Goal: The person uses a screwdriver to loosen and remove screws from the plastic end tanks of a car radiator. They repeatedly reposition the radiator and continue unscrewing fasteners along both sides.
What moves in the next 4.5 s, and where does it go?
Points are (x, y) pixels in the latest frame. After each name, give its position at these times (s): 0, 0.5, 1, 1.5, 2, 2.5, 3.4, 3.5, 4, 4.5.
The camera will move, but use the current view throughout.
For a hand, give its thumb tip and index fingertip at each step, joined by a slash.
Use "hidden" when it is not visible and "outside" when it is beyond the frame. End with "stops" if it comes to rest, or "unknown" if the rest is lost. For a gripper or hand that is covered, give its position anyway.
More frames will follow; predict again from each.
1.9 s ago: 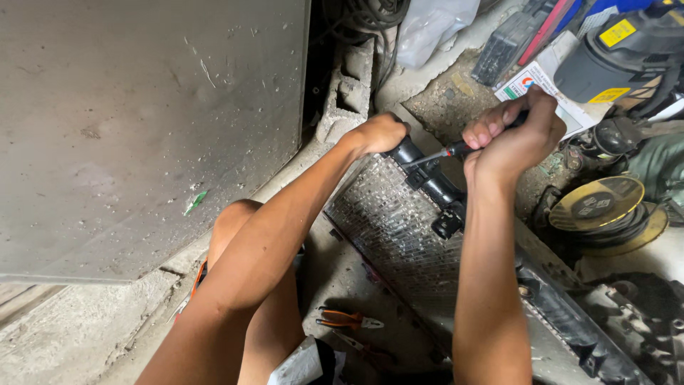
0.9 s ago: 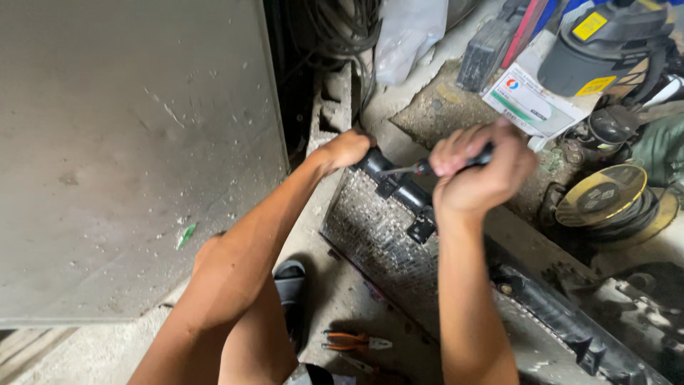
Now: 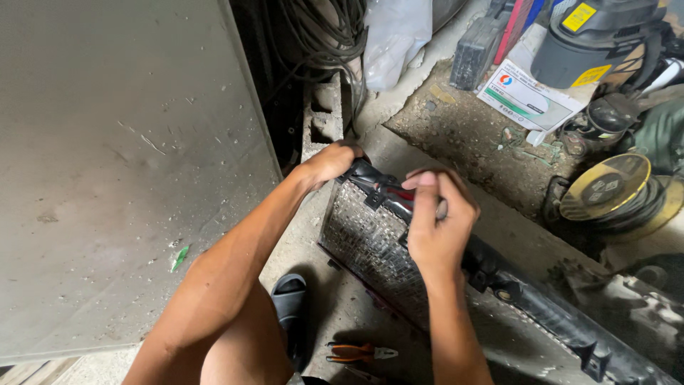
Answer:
red and black handled screwdriver: (402, 194) (394, 208) (395, 189) (380, 199) (396, 184) (399, 180) (396, 177) (392, 179) (403, 178) (408, 175)
right hand: (423, 176)/(411, 181) (393, 228)/(399, 220) (390, 195)/(409, 188) (389, 216)/(399, 214) (396, 184)/(425, 210) (398, 174)/(436, 198) (392, 179)/(430, 199) (388, 182)/(424, 204) (399, 174)/(439, 196) (406, 172)/(450, 194)

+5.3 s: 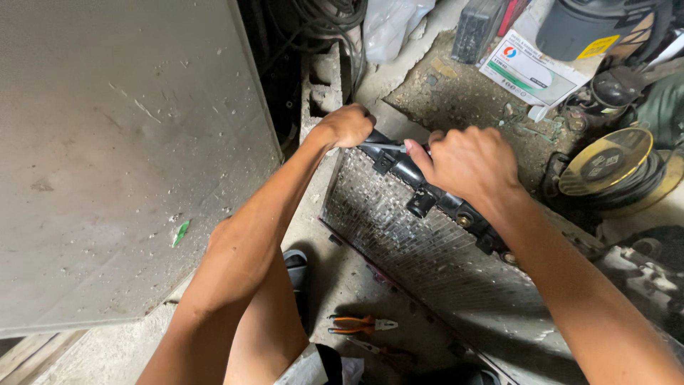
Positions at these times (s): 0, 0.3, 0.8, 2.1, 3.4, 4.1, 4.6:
car radiator with black plastic tank: (468, 260) (467, 260) (467, 260) (458, 264) (503, 287) (500, 291) (499, 291)
red and black handled screwdriver: (411, 148) (414, 146) (407, 151) (437, 155) (455, 335) (457, 339) (453, 334)
left hand: (370, 120)/(361, 129) (367, 124)/(360, 136) (370, 121)/(361, 131) (366, 134)/(364, 139) (390, 190)/(403, 178) (384, 188)/(389, 183) (397, 175)/(396, 168)
right hand: (410, 148)/(451, 164) (412, 146)/(449, 159) (410, 150)/(446, 166) (435, 139)/(460, 145) (454, 340)/(482, 345) (455, 342)/(486, 357) (455, 338)/(479, 346)

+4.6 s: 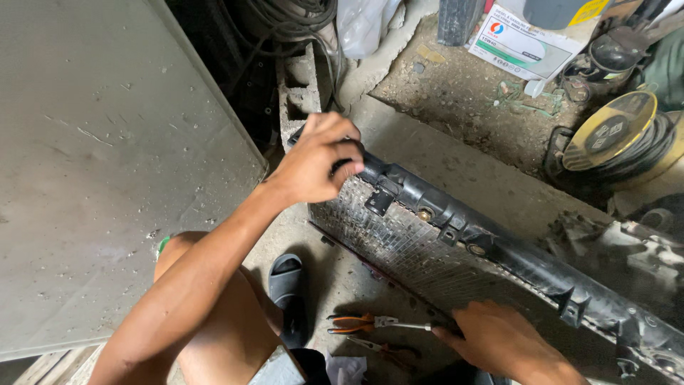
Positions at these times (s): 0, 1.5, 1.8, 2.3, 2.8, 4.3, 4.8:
car radiator with black plastic tank: (470, 280) (441, 253) stops
red and black handled screwdriver: (438, 327) (415, 182) (413, 186) (410, 186) (419, 182) (382, 179) (418, 172)
left hand: (358, 171)/(356, 164) (355, 136)/(337, 146) (357, 135)/(336, 144) (354, 133)/(333, 143) (355, 131)/(334, 135) (358, 131)/(336, 135) (360, 130)/(342, 136)
right hand: (438, 332)/(466, 338) (424, 197)/(436, 177) (423, 205)/(429, 183) (422, 197)/(429, 178) (429, 197)/(433, 179) (392, 191)/(400, 172) (427, 184)/(435, 168)

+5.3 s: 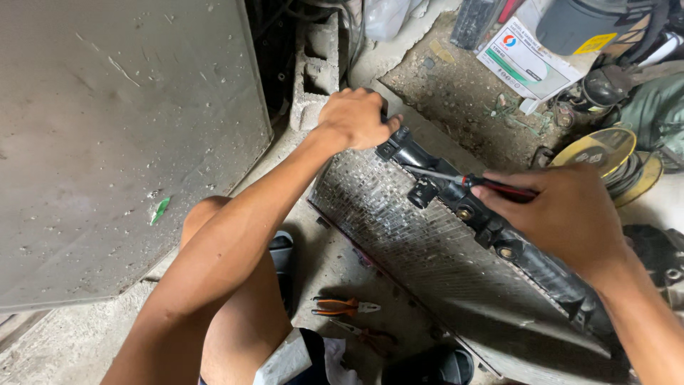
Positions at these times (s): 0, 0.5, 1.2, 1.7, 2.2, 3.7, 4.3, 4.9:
red and black handled screwdriver: (470, 182) (451, 179) (474, 181) (472, 181) (468, 178) (472, 172) (462, 183) (445, 136)
left hand: (399, 122)/(371, 125) (395, 117)/(366, 123) (398, 107)/(367, 123) stops
right hand: (479, 195)/(487, 179) (454, 192)/(463, 175) (481, 195)/(490, 181) (479, 192)/(488, 181) (476, 188)/(483, 172) (479, 184)/(489, 169) (466, 195)/(478, 181) (450, 135)/(464, 126)

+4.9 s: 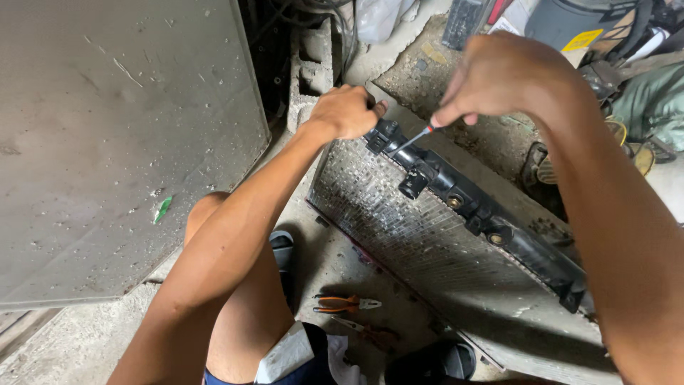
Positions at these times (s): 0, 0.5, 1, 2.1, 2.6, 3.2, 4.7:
car radiator with black plastic tank: (455, 250) (455, 246) (454, 248) (449, 246) (452, 244) (455, 233) (443, 232)
red and black handled screwdriver: (433, 127) (403, 140) hidden hidden (426, 143) (440, 105) (394, 145)
left hand: (389, 104)/(362, 119) (381, 105)/(366, 111) (387, 83)/(364, 109) (385, 77)/(362, 106) (384, 80)/(363, 111) (372, 76)/(381, 102) (394, 74)/(398, 80)
right hand: (437, 125)/(451, 117) (421, 132)/(425, 118) (411, 138)/(412, 146) (392, 171)/(391, 173) (424, 155)/(440, 135) (462, 105)/(468, 86) (419, 165)/(431, 165)

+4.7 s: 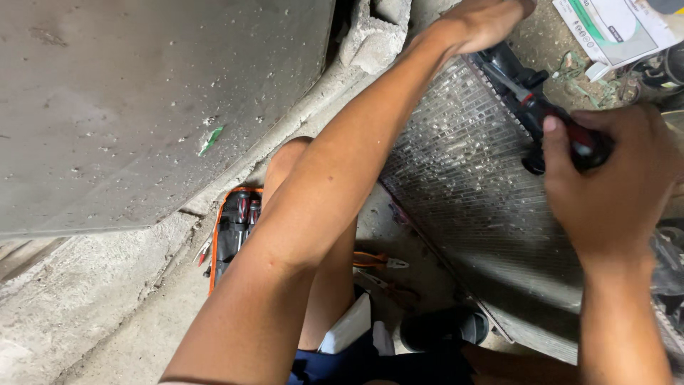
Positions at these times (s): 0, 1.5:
red and black handled screwdriver: (534, 105) (561, 81)
right hand: (565, 137)/(584, 140) (557, 84)/(607, 93)

